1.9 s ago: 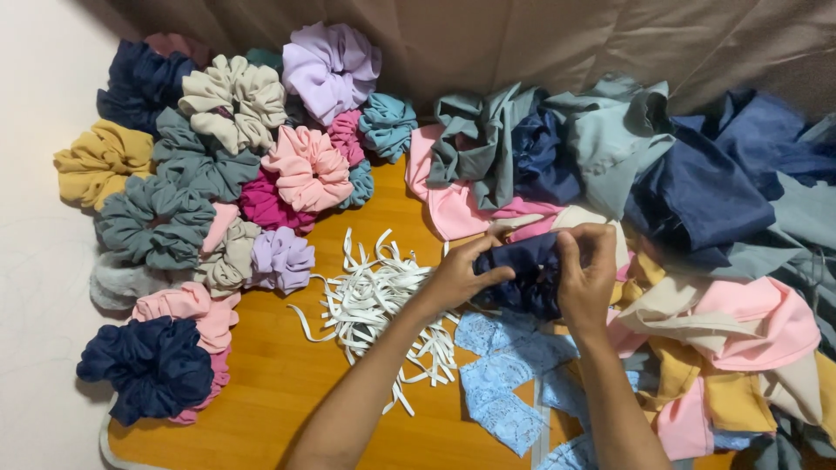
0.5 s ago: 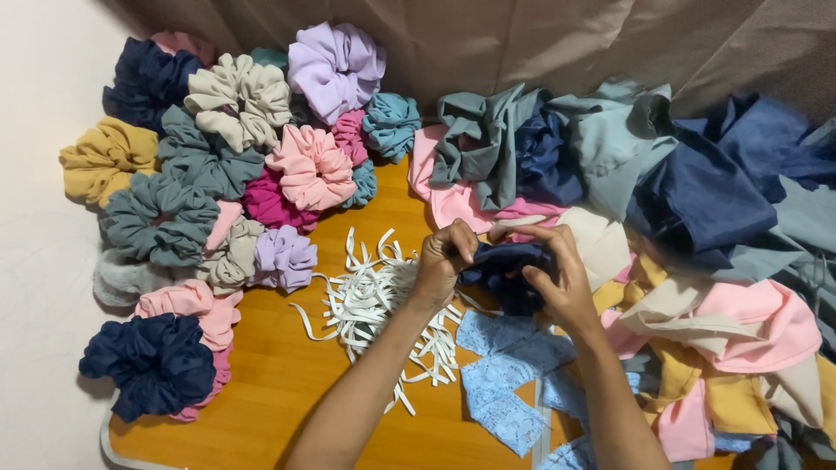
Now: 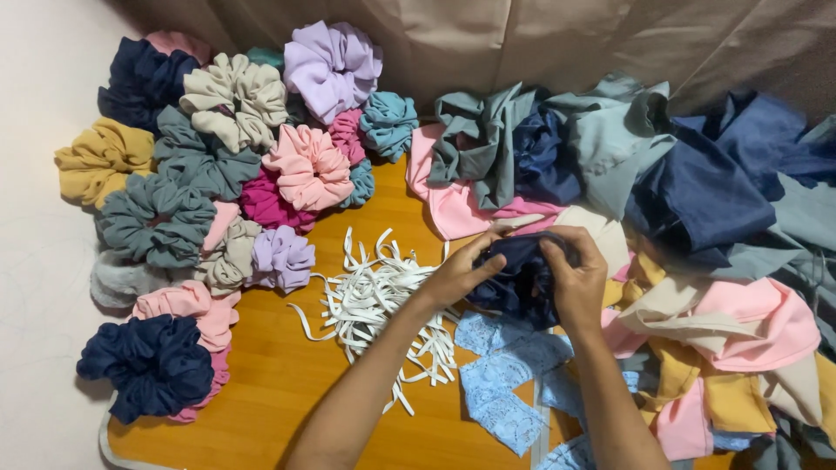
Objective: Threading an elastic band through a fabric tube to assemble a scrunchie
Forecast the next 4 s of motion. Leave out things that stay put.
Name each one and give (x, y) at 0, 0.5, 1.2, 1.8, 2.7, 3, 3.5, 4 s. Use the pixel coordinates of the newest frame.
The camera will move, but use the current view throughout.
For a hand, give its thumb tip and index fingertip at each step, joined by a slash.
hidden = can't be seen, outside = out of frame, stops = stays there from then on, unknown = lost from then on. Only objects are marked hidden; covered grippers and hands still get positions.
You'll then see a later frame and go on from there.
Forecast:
left hand: (506, 264)/(511, 250) (510, 261)/(478, 256) (517, 266)/(512, 251) (518, 272)/(511, 237) (505, 257)/(498, 252) (522, 271)/(508, 241) (506, 250)/(506, 239) (522, 284)/(515, 239)
right hand: (544, 239)/(548, 231) (550, 248)/(552, 230) (566, 235)/(572, 226) (558, 239)/(560, 228) (551, 238)/(553, 225) (527, 249)/(529, 242) (522, 262)/(511, 226) (571, 239)/(570, 224)

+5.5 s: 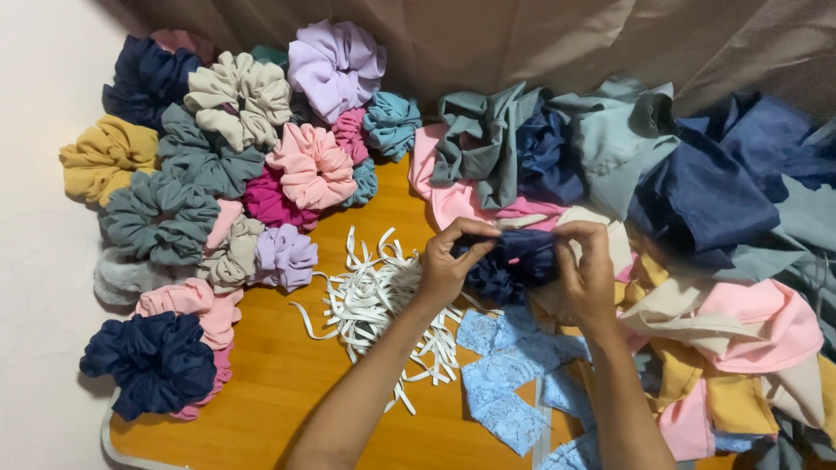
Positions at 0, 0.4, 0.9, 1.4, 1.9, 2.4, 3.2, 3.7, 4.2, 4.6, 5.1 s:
navy blue fabric scrunchie: (512, 264) (505, 273) (511, 278) (519, 290) (526, 280) (523, 278) (506, 276) (505, 276) (514, 274) (520, 276) (508, 263)
left hand: (499, 241)/(499, 234) (519, 263)/(510, 231) (512, 258)/(514, 242) (515, 291)/(507, 228) (488, 275)/(501, 236) (520, 259)/(500, 248) (497, 240)/(486, 233) (497, 239)/(488, 231) (505, 249)/(498, 227) (518, 271)/(517, 238) (494, 254)/(497, 226)
right hand: (561, 244)/(566, 226) (534, 247)/(536, 243) (559, 251)/(537, 221) (554, 243)/(555, 238) (585, 233)/(581, 219) (558, 252)/(575, 245) (530, 280)/(529, 266) (534, 277)/(526, 261) (544, 256)/(551, 251) (546, 248)/(547, 233) (507, 256)/(513, 246)

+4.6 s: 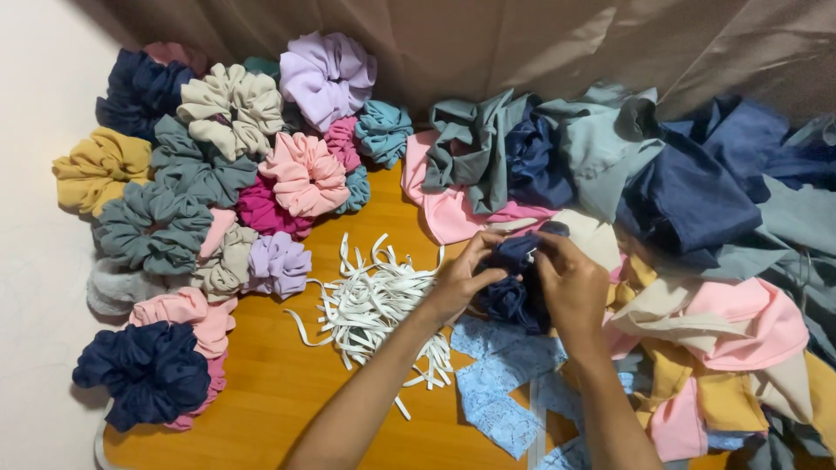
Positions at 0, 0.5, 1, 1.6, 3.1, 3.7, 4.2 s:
navy blue fabric scrunchie: (513, 281) (501, 269) (495, 268) (503, 252) (505, 263) (510, 269) (505, 251)
left hand: (511, 276)/(509, 243) (487, 259)/(490, 232) (481, 258)/(470, 262) (490, 262)/(488, 255) (494, 252)/(486, 246) (504, 257)/(499, 246) (497, 251)/(490, 245)
right hand: (538, 253)/(539, 238) (500, 261)/(505, 251) (513, 257)/(508, 262) (518, 259)/(512, 259) (519, 264)/(514, 261) (523, 261)/(519, 257) (502, 289)/(537, 240)

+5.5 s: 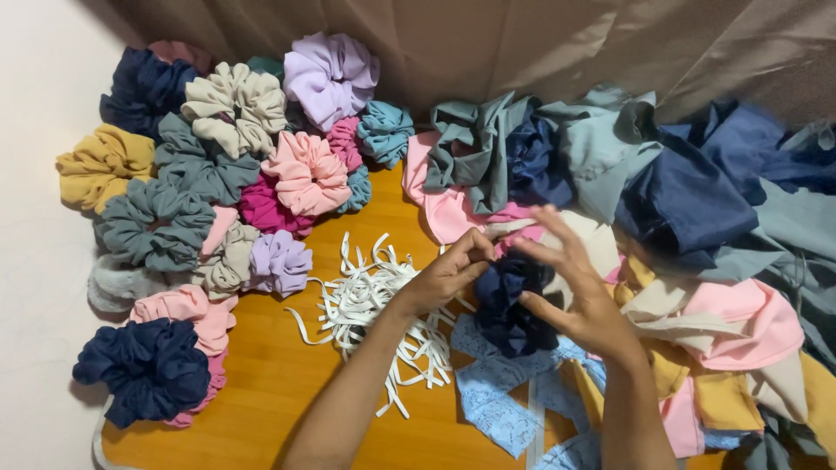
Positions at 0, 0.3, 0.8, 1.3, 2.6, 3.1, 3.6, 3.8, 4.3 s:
navy blue fabric scrunchie: (515, 304) (500, 320) (514, 330) (516, 309) (513, 316) (517, 321) (522, 325) stops
left hand: (490, 259)/(495, 254) (496, 269)/(497, 258) (508, 317)/(514, 257) (493, 288)/(484, 258) (489, 291)/(497, 252) (507, 305)/(515, 268) (535, 299)/(519, 264) (532, 298)/(520, 266) (540, 312)/(530, 275)
right hand: (521, 294)/(519, 245) (519, 284)/(523, 260) (525, 291)/(524, 263) (532, 279)/(522, 236) (512, 294)/(514, 274) (511, 292)/(517, 279) (516, 289)/(519, 276) (528, 294)/(515, 273) (520, 299)/(528, 276)

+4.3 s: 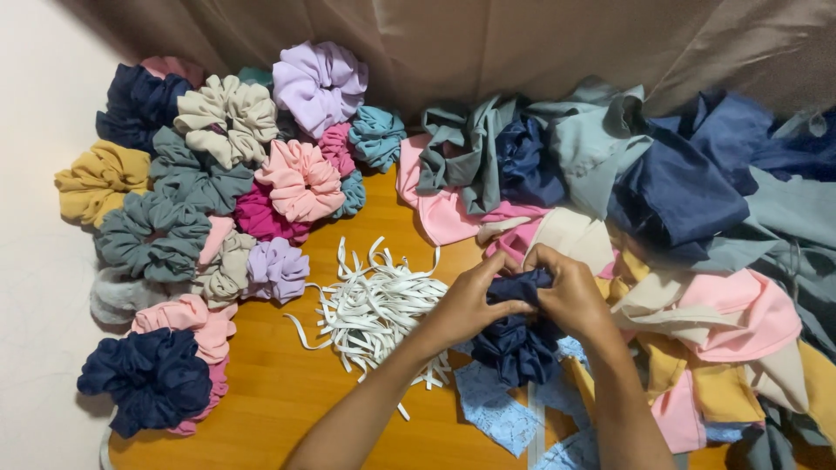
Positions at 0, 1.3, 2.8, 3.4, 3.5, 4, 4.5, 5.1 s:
left hand: (534, 310)/(523, 273) (509, 275)/(515, 272) (507, 277)/(510, 275) (505, 287)/(506, 285) (503, 294)/(500, 292) (505, 287)/(507, 284) (503, 293)/(504, 283) (519, 288)/(529, 291)
right hand: (517, 298)/(523, 274) (539, 312)/(528, 269) (560, 303)/(552, 277) (580, 281)/(586, 269) (578, 276)/(581, 263) (545, 290)/(541, 285) (522, 289)/(527, 272) (526, 286)/(531, 270)

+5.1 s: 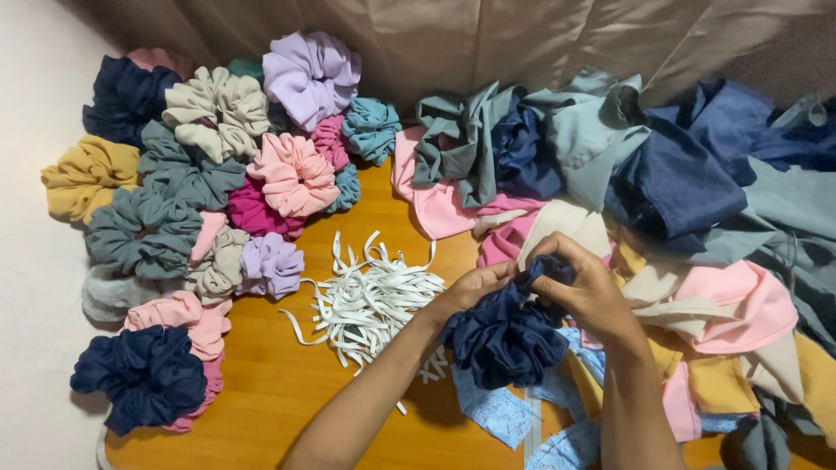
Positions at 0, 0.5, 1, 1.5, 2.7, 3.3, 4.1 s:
navy blue fabric scrunchie: (507, 329) (501, 330) (525, 311) (515, 276) (496, 280) (513, 294) (494, 299)
left hand: (515, 281)/(526, 284) (507, 283)/(502, 289) (512, 285)/(510, 275) (501, 268)/(500, 253) (486, 264)/(497, 272) (499, 301)/(491, 292) (492, 258)/(498, 263)
right hand: (523, 280)/(528, 263) (509, 287)/(512, 273) (531, 261)/(541, 234) (526, 263)/(526, 246) (519, 282)/(513, 273) (530, 278)/(523, 295) (511, 294)/(510, 300)

